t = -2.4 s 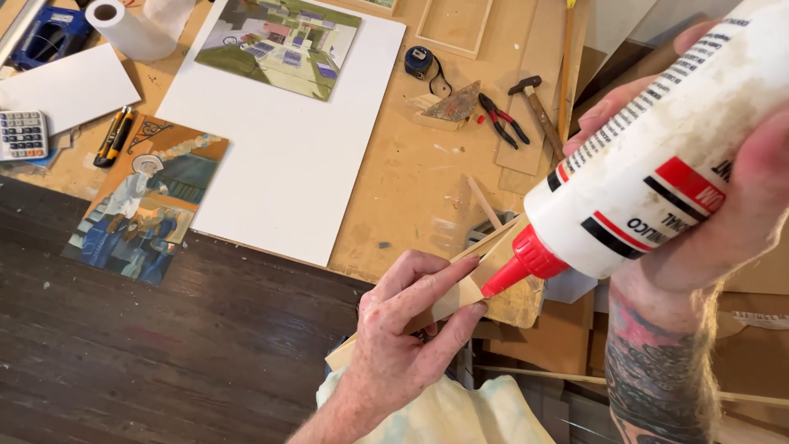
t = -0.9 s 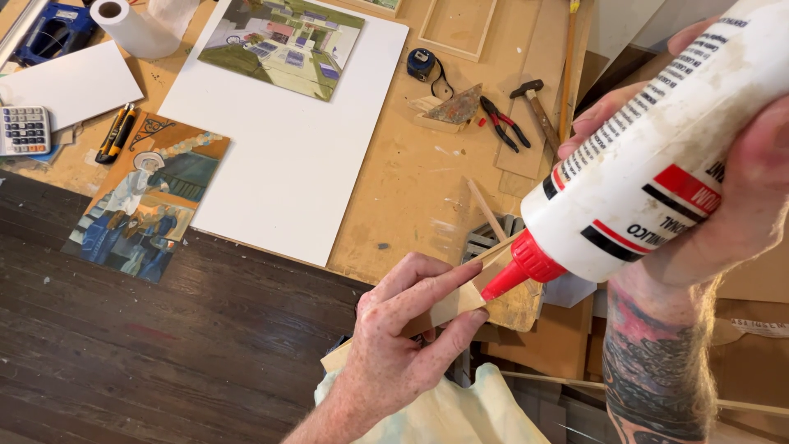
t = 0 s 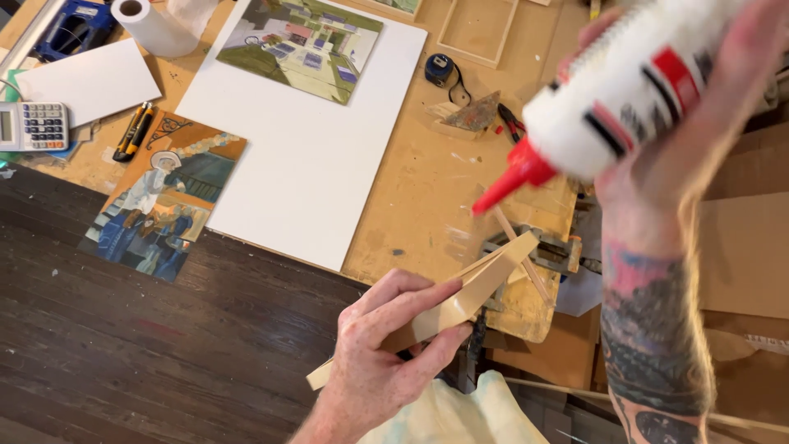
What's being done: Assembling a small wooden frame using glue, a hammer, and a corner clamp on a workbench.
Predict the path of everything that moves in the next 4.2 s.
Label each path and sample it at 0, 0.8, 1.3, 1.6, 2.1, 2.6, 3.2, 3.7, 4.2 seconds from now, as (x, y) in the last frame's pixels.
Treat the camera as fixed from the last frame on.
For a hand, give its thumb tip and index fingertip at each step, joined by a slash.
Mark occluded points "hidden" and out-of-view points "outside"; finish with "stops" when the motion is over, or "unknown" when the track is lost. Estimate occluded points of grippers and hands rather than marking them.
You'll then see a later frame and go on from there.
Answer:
white glue bottle with red nozzle: (629, 86) (433, 124) (414, 114) stops
light wooden rectangular frame: (438, 311) (290, 266) (282, 257) (342, 281) (389, 316) (399, 362) stops
left hand: (464, 327)/(459, 288) (301, 285)/(303, 252) (309, 263)/(309, 228) (367, 283)/(359, 251) (422, 323)/(421, 281) (439, 371)/(447, 343) (438, 378)/(452, 341) stops
right hand: (746, 29)/(626, 19) (418, 128)/(421, 134) (368, 185)/(332, 159) (386, 307)/(351, 242) (497, 342)/(447, 295) (518, 424)/(438, 373) (541, 423)/(445, 360) (541, 430)/(445, 359) (560, 430)/(462, 348)

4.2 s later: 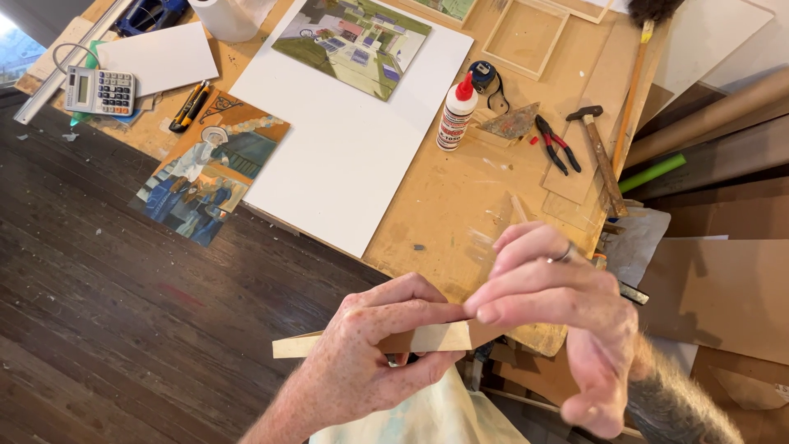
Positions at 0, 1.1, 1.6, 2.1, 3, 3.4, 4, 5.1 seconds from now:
light wooden rectangular frame: (422, 335) (455, 275) (454, 268) (458, 271) (464, 267) (361, 205) (302, 267) (418, 272)
left hand: (457, 354)/(472, 320) (433, 297)/(440, 249) (427, 284)/(415, 213) (421, 268)/(425, 199) (426, 262)/(426, 196) (205, 262)/(189, 182) (256, 254)/(262, 221) (411, 320)/(418, 296)
right hand: (575, 401)/(486, 321) (595, 429)/(555, 293) (503, 412)/(527, 251) (444, 392)/(502, 245) (474, 343)/(531, 211) (538, 281)/(584, 210) (491, 308)/(638, 199) (436, 319)/(489, 233)

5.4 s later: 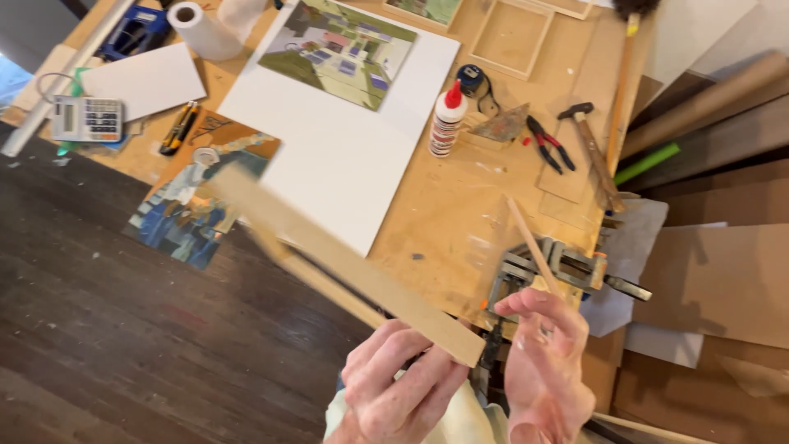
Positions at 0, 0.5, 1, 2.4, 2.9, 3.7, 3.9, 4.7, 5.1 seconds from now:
light wooden rectangular frame: (351, 277) (297, 310) (290, 305) (297, 306) (297, 308) (300, 307) (301, 308) (313, 298) (354, 270)
left hand: (463, 343)/(451, 354) (475, 335)/(468, 331) (471, 327)/(466, 326) (482, 335)/(474, 335) (486, 336)/(478, 337) (484, 337)/(476, 335) (485, 337)/(477, 333) (485, 342)/(476, 333) (467, 340)/(459, 337)
right hand: (526, 431)/(521, 335) (511, 436)/(496, 336) (591, 433)/(512, 323) outside/(514, 374) outside/(513, 368) outside/(506, 375) outside/(503, 358) outside/(566, 386) outside/(569, 377)

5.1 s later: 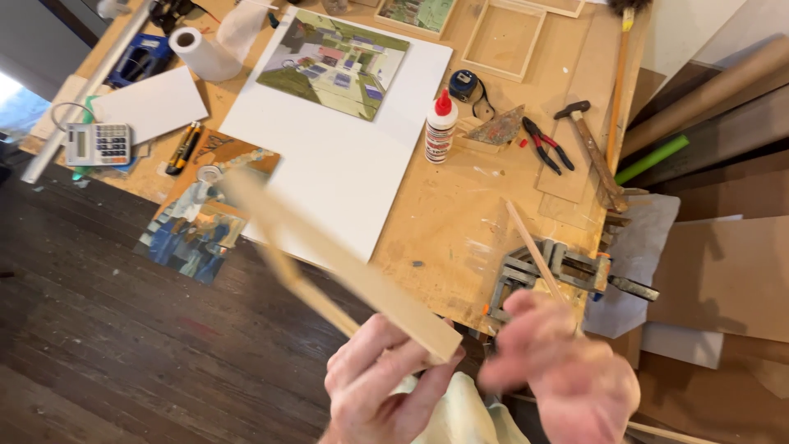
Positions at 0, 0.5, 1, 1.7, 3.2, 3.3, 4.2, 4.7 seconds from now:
light wooden rectangular frame: (339, 277) (477, 313) (432, 286) (432, 243) stops
left hand: (446, 344)/(438, 341) (395, 278)/(404, 305) (353, 228)/(369, 251) (399, 182)/(404, 179) (412, 315)/(421, 311) (415, 324)/(427, 319) (407, 323)/(421, 308) (382, 248)/(375, 227)
right hand: outside/(538, 380) (545, 442)/(450, 295) (536, 260)/(576, 221) (469, 228)/(506, 213) (444, 330)/(453, 317) (437, 339)/(450, 325) (447, 324)/(461, 304) (443, 286)/(474, 266)

